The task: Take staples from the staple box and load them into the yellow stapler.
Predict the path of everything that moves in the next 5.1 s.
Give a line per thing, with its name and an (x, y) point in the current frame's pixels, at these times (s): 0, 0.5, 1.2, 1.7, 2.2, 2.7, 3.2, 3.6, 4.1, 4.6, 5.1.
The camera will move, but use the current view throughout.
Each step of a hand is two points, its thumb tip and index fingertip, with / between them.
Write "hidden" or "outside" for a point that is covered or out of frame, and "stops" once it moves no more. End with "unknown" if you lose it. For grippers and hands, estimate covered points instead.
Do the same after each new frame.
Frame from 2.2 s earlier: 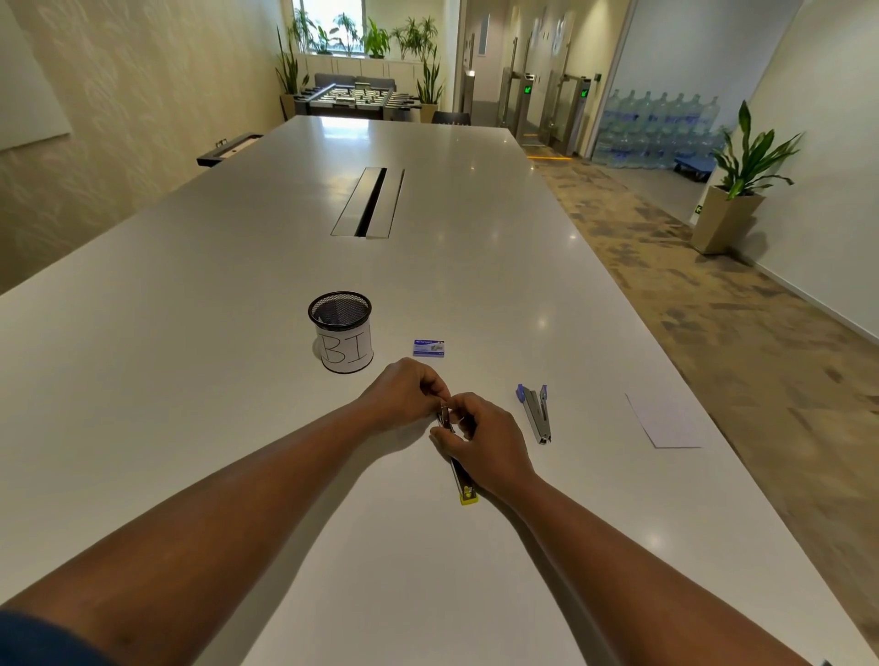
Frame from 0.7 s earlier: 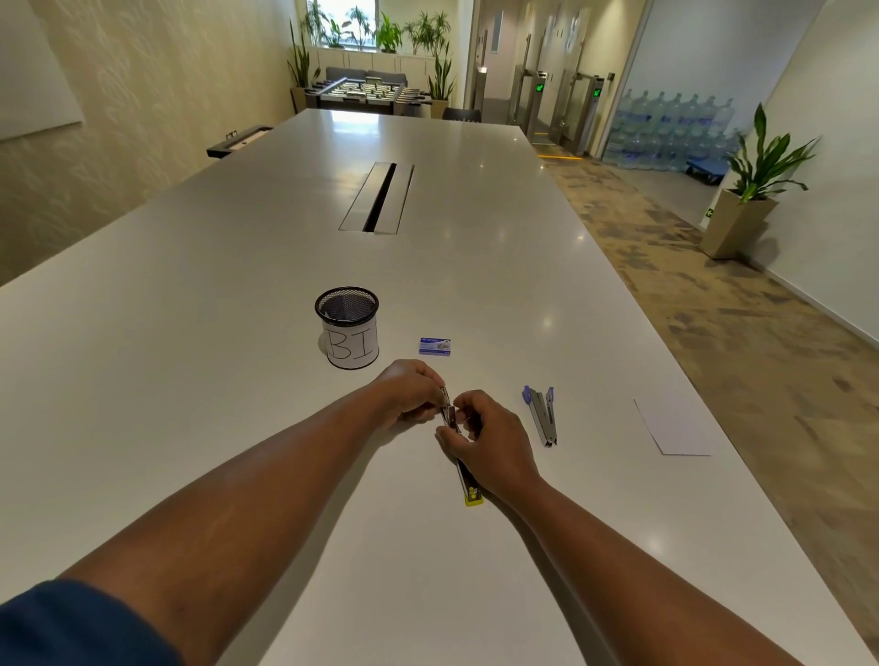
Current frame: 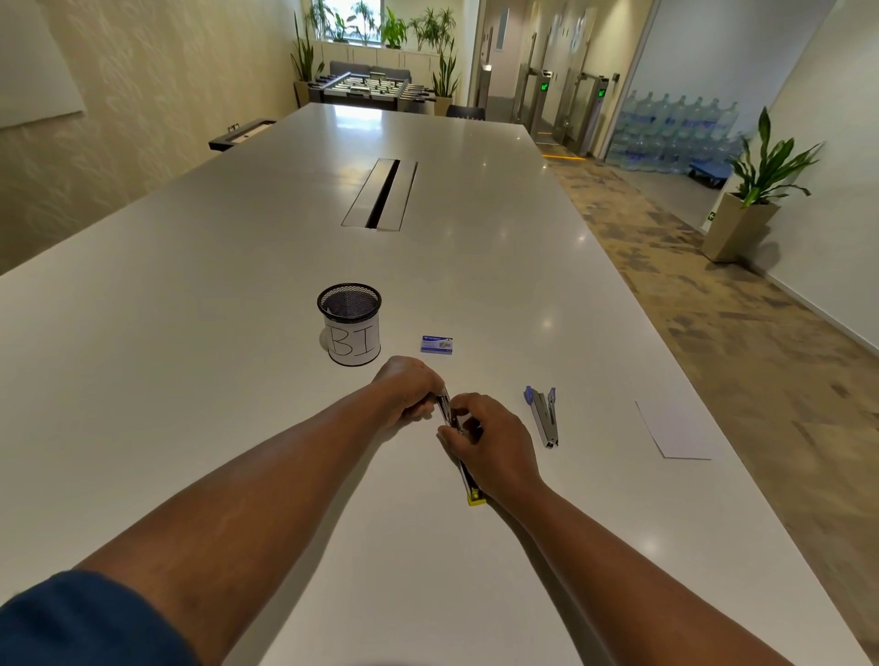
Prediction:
yellow stapler: (460, 448) (458, 447) (456, 439) (451, 399) (441, 391) (445, 404) (442, 418) stops
left hand: (434, 391)/(436, 392) (435, 390)/(438, 390) (422, 391)/(429, 391) (453, 384)/(434, 374) (445, 385)/(430, 372) (431, 373)/(448, 382) (424, 361)/(434, 401) (425, 367)/(426, 406) (428, 372)/(427, 405) (426, 372)/(428, 405) (420, 375)/(433, 395)
right hand: (443, 426)/(449, 405) (445, 426)/(445, 408) (446, 440)/(470, 444) (456, 423)/(470, 428) (495, 391)/(471, 394) (445, 403)/(434, 398) (431, 421)/(432, 417) (430, 427)/(440, 442) (431, 431)/(442, 442) (432, 430)/(440, 442) (440, 435)/(447, 430)

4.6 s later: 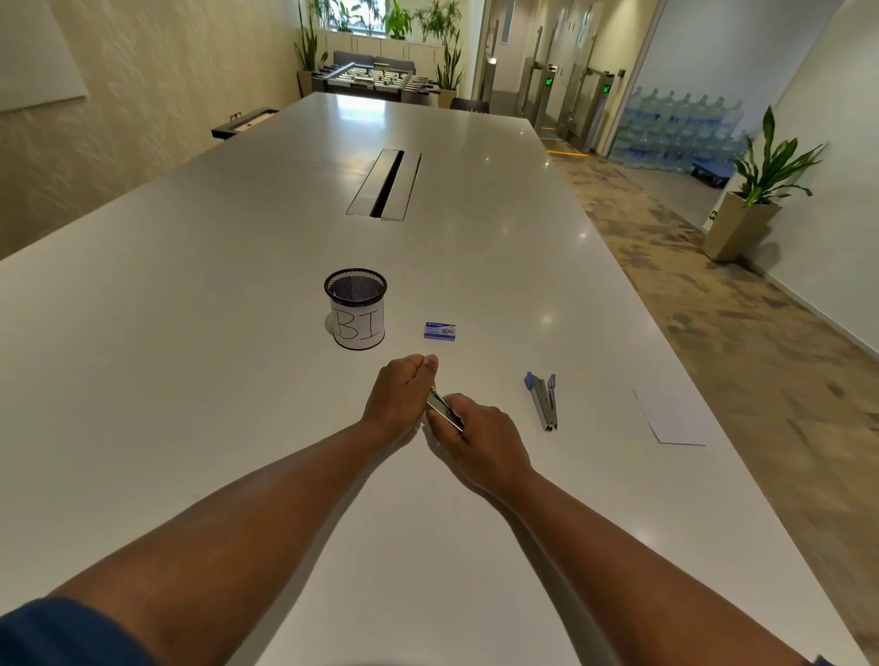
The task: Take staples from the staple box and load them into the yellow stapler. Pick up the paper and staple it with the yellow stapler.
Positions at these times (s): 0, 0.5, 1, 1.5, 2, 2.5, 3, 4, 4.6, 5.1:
yellow stapler: (445, 411) (445, 404) (514, 409) (668, 431) (709, 424) (694, 420) (690, 413) (524, 364) (496, 371) (493, 380)
small white paper: (669, 416) (669, 416) (669, 416) (669, 416) (669, 416) (675, 407) (671, 402) (461, 360) (447, 381) (443, 394)
left hand: (430, 355)/(432, 387) (425, 358)/(437, 378) (464, 382)/(476, 407) (601, 429)/(607, 445) (658, 423)/(645, 385) (670, 425)/(649, 394) (641, 384)/(643, 377) (457, 359)/(451, 338) (447, 353)/(446, 362) (440, 359)/(437, 369)
right hand: (436, 411)/(443, 423) (443, 416)/(450, 412) (513, 431)/(521, 418) (651, 443)/(668, 448) (691, 427)/(701, 435) (685, 434)/(693, 435) (676, 410)/(685, 425) (486, 365)/(491, 364) (467, 391)/(472, 391) (462, 386)/(469, 390)

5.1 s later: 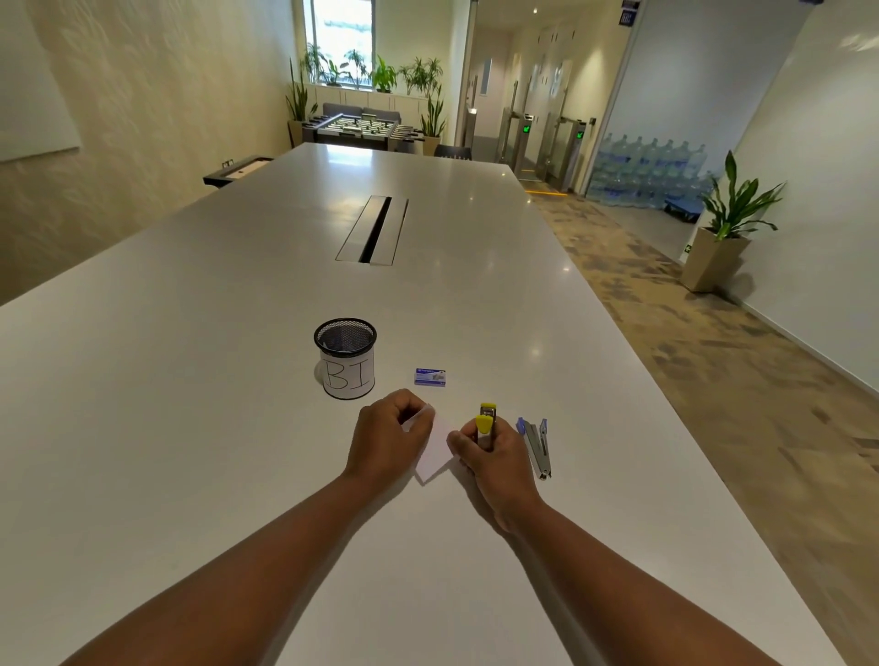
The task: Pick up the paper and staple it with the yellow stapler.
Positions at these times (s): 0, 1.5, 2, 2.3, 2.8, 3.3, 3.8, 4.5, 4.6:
small white paper: (434, 448) (440, 463) (452, 469) (450, 466) (446, 467) (448, 468) (444, 469) stops
left hand: (431, 408)/(428, 419) (435, 443)/(447, 437) (437, 441)/(435, 446) (434, 440)/(434, 444) (431, 441)/(431, 444) (434, 440)/(434, 444) (434, 444)/(433, 446) (439, 425)/(441, 437) (435, 421)/(439, 438)

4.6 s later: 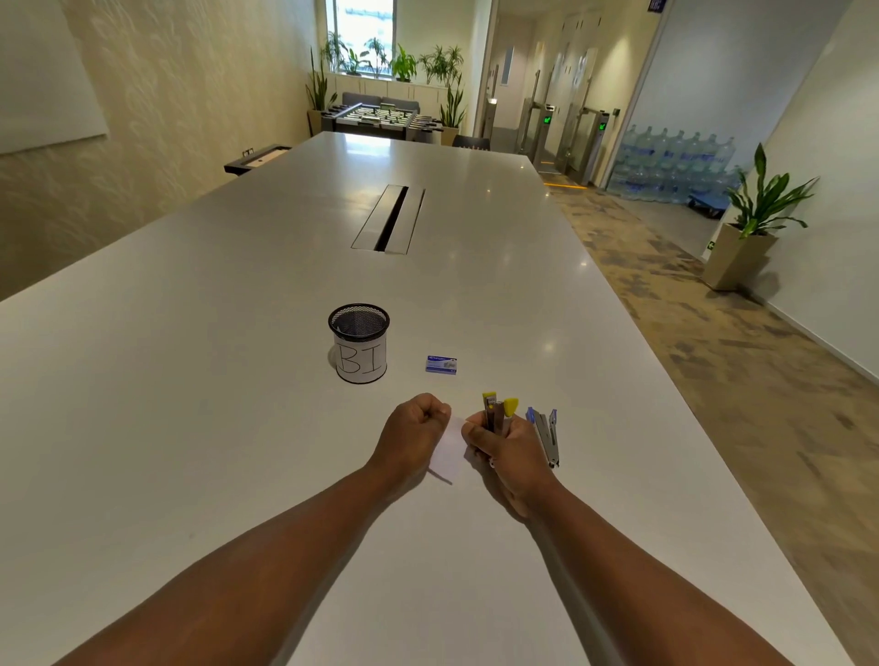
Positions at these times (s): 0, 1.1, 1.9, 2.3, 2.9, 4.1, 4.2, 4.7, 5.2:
yellow stapler: (497, 416) (521, 415) (511, 414) (480, 426) (471, 443) (464, 425) (465, 426) (462, 426) (470, 428)
small white paper: (448, 449) (463, 438) (456, 408) (444, 394) (460, 406) (459, 390) stops
left hand: (445, 407)/(448, 423) (453, 413)/(438, 441) (440, 406)/(443, 408) (427, 392)/(433, 395) (442, 406)/(445, 406) (441, 376)/(447, 383) stops
right hand: (467, 427)/(465, 433) (487, 420)/(488, 424) (481, 414)/(481, 421) (475, 402)/(464, 419) (454, 420)/(460, 412) (454, 391)/(447, 394) stops

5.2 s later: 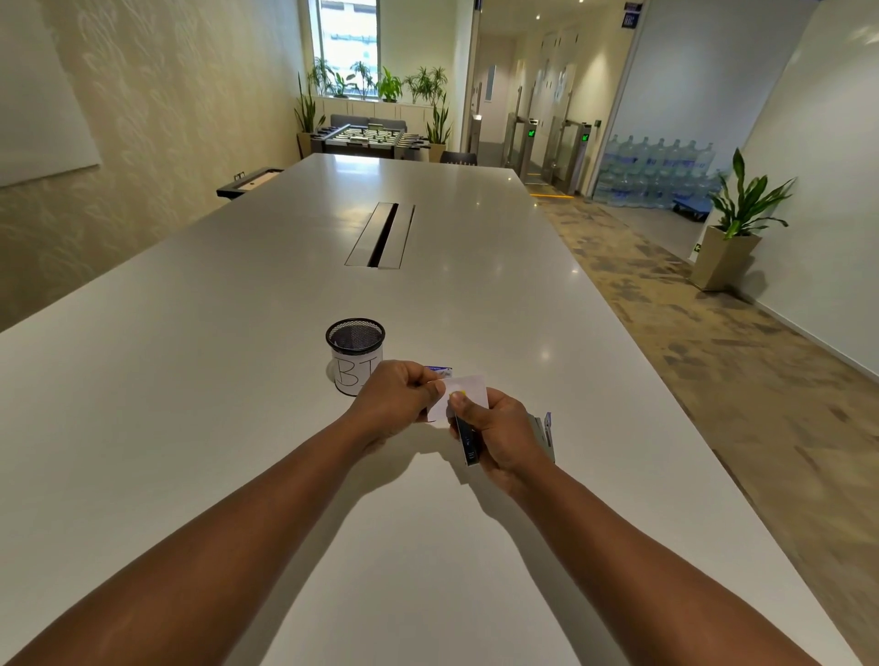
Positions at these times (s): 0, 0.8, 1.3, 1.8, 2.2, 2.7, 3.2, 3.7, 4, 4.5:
small white paper: (457, 397) (428, 383) (429, 385) (440, 374) (462, 358) (458, 354) (454, 357) stops
left hand: (439, 385)/(443, 392) (407, 375)/(411, 382) (408, 379)/(413, 385) (421, 366)/(424, 372) (442, 335)/(442, 341) (441, 359)/(441, 337) (430, 353)/(442, 350) (430, 348)/(435, 350) (437, 354)/(442, 356) (438, 359)/(445, 358)
right hand: (453, 394)/(447, 399) (456, 426)/(467, 428) (459, 412)/(478, 426) (456, 402)/(463, 373) (468, 373)/(462, 378) (477, 364)/(480, 353) (482, 363)/(472, 353) (477, 360)/(465, 358) stops

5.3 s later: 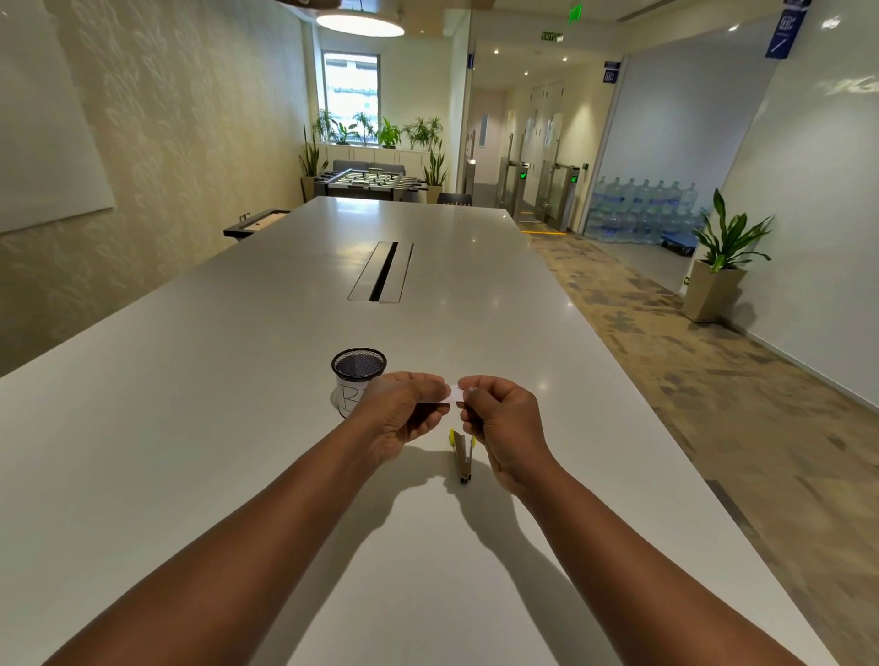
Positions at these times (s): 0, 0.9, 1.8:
small white paper: (452, 395) (447, 397) (393, 356)
left hand: (448, 391)/(440, 389) (434, 401)/(421, 379) (304, 444)/(321, 439)
right hand: (468, 395)/(459, 388) (468, 404)/(468, 387) (416, 356)/(407, 355)

